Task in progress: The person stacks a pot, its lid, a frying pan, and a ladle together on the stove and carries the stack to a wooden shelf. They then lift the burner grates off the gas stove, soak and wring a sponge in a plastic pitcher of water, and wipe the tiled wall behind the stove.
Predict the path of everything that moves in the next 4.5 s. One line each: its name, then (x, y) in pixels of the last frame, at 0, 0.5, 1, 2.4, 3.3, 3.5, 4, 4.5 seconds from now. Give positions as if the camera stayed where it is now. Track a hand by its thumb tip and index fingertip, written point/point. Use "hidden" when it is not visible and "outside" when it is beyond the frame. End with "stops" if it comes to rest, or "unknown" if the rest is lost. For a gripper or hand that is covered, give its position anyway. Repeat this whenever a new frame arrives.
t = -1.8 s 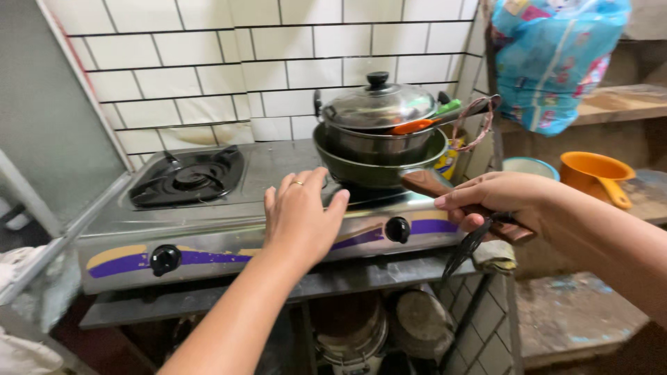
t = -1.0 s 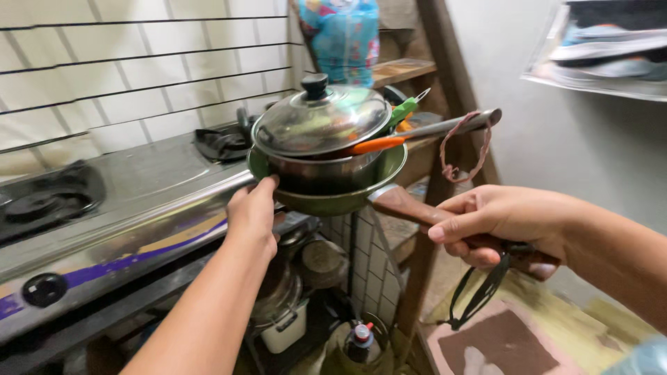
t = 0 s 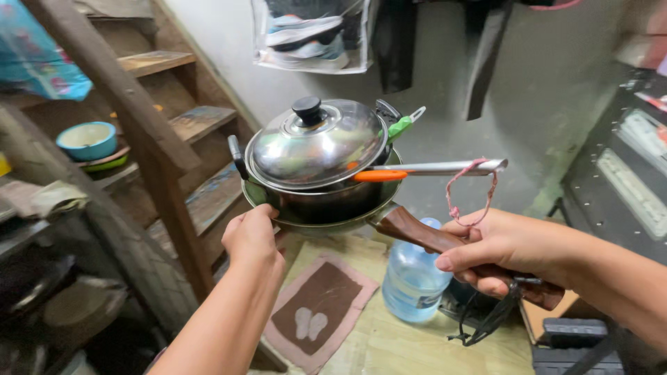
stack of green frying pan, lidded steel pot and utensils: (321, 167) (426, 130) (481, 117) (342, 64) (172, 21) (162, 26) (143, 47) (135, 48)
left hand: (271, 207)/(265, 207) (363, 169)/(357, 169) (428, 153)/(428, 155) (296, 107)/(295, 113) (137, 76)/(138, 85) (125, 74)/(112, 81) (113, 66)/(90, 67) (111, 68)/(89, 67)
right hand: (444, 265)/(450, 265) (507, 251)/(521, 256) (528, 221)/(532, 231) (393, 113)/(403, 115) (219, 66)/(228, 68) (206, 67)/(216, 69) (179, 79)/(185, 79) (165, 79)/(170, 78)

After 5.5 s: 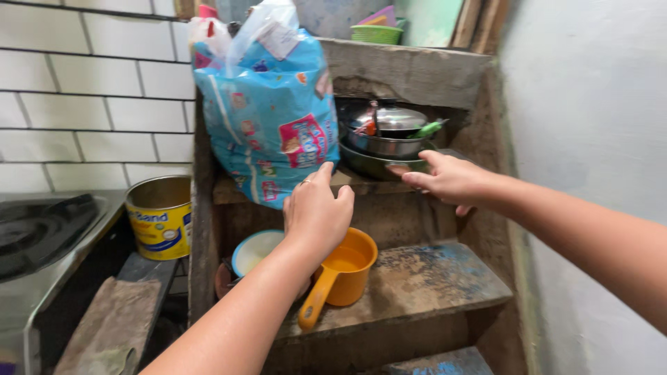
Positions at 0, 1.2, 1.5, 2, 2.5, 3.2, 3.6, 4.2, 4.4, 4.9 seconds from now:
stack of green frying pan, lidded steel pot and utensils: (390, 142) (381, 195) (381, 195) (381, 195) hidden hidden hidden hidden hidden hidden
black burner grate: (31, 233) (31, 233) (31, 233) (31, 233) (31, 233) (31, 233) (31, 233) (27, 242) (48, 240) (41, 219)
left hand: (344, 189)/(326, 164) outside unknown
right hand: (404, 177)/(424, 157) outside unknown

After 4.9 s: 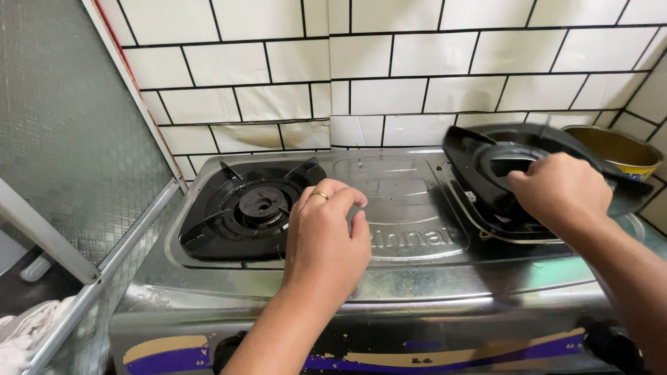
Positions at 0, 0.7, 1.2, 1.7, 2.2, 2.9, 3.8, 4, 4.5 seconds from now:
black burner grate: (526, 172) (416, 199) (400, 205) (401, 206) (399, 240) stops
black burner grate: (255, 208) (255, 208) (268, 205) (266, 204) (242, 187) (344, 185) (409, 174) (406, 173) (397, 178)
left hand: (359, 215)/(359, 208) (270, 223)/(269, 215) (220, 221)/(215, 213) (215, 204)/(216, 209) (184, 192)/(186, 196) (282, 200)/(280, 197) (247, 266)/(236, 265) (260, 273)/(248, 269) (322, 255)/(295, 276)
right hand: (513, 179)/(530, 183) (422, 214)/(435, 220) (409, 203)/(445, 223) (416, 215)/(438, 223) (339, 219)/(348, 216) (376, 205)/(398, 214) (433, 186)/(447, 194) (428, 191)/(440, 189) (441, 167)/(466, 187)

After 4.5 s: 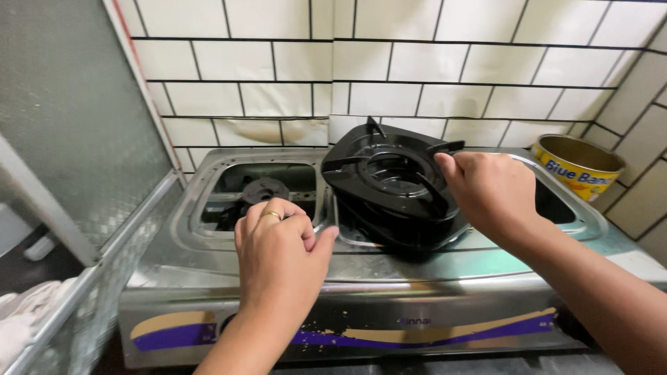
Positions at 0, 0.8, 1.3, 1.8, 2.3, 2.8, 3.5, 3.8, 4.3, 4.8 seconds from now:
black burner grate: (394, 175) (366, 171) (366, 171) (366, 171) (366, 171) (366, 171) hidden hidden hidden hidden
left hand: (331, 234)/(307, 252) (499, 215)/(512, 180) (653, 263)/(663, 246) outside outside outside/(662, 186) outside outside outside unknown
right hand: (438, 162)/(459, 182) outside outside outside outside outside outside outside outside unknown

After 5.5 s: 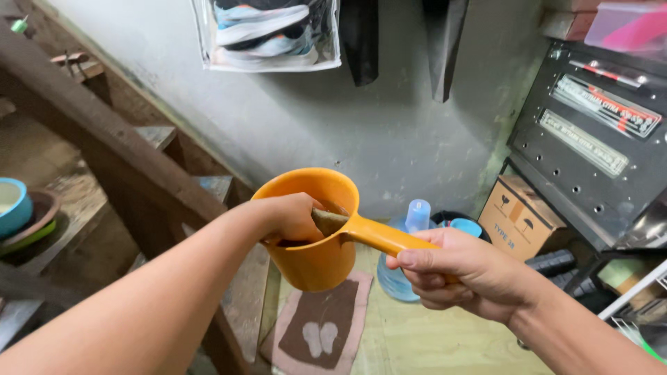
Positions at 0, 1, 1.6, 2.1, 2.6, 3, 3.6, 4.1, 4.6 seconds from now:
worn gray-green sponge: (327, 221) (286, 116) (203, 136) (156, 148) (124, 148) (119, 153) (102, 171) (109, 161) (103, 176)
orange plastic pitcher with long handle: (310, 229) (292, 93) (214, 111) (153, 121) (123, 131) (112, 138) (108, 129) (107, 143) (107, 143)
left hand: (323, 242)/(324, 229) (290, 116)/(289, 114) (201, 142)/(204, 136) (151, 155)/(153, 148) (113, 155)/(114, 149) (108, 160)/(108, 156) (104, 176)/(97, 179) (84, 156)/(75, 152) (77, 175)/(64, 174)
right hand: (406, 257)/(400, 269) (342, 99)/(338, 112) (258, 117)/(258, 125) (202, 129)/(202, 136) (169, 138)/(168, 144) (162, 141)/(162, 147) (151, 135)/(154, 140) (106, 157)/(91, 157) (111, 169)/(89, 179)

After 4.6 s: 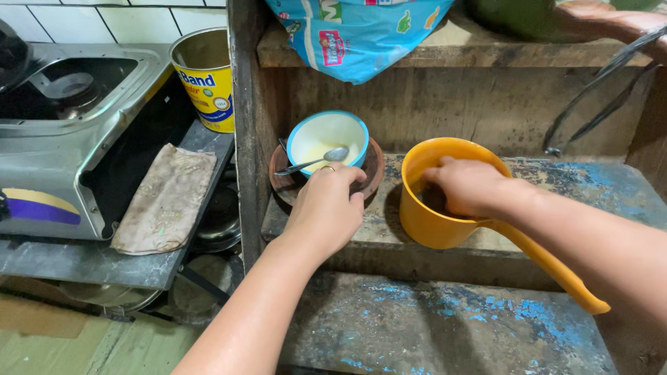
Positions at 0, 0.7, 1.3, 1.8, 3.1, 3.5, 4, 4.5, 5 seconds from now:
worn gray-green sponge: (436, 196) (443, 197) (432, 200) (451, 199) (440, 199) (435, 198) (424, 190) (429, 190) (436, 203)
left hand: (359, 195)/(360, 179) (368, 201)/(371, 189) (353, 203)/(352, 191) (345, 209)/(346, 195) (352, 217)/(355, 204) (353, 223)/(355, 210) (352, 223)/(354, 208) (353, 213)/(357, 200) (350, 212)/(354, 198)
right hand: (450, 200)/(424, 182) (458, 199)/(440, 177) (417, 211)/(430, 198) (457, 190)/(461, 178) (452, 207)/(436, 189) (444, 221)/(436, 204) (429, 208)/(423, 190) (445, 209)/(447, 202) (460, 206)/(434, 212)

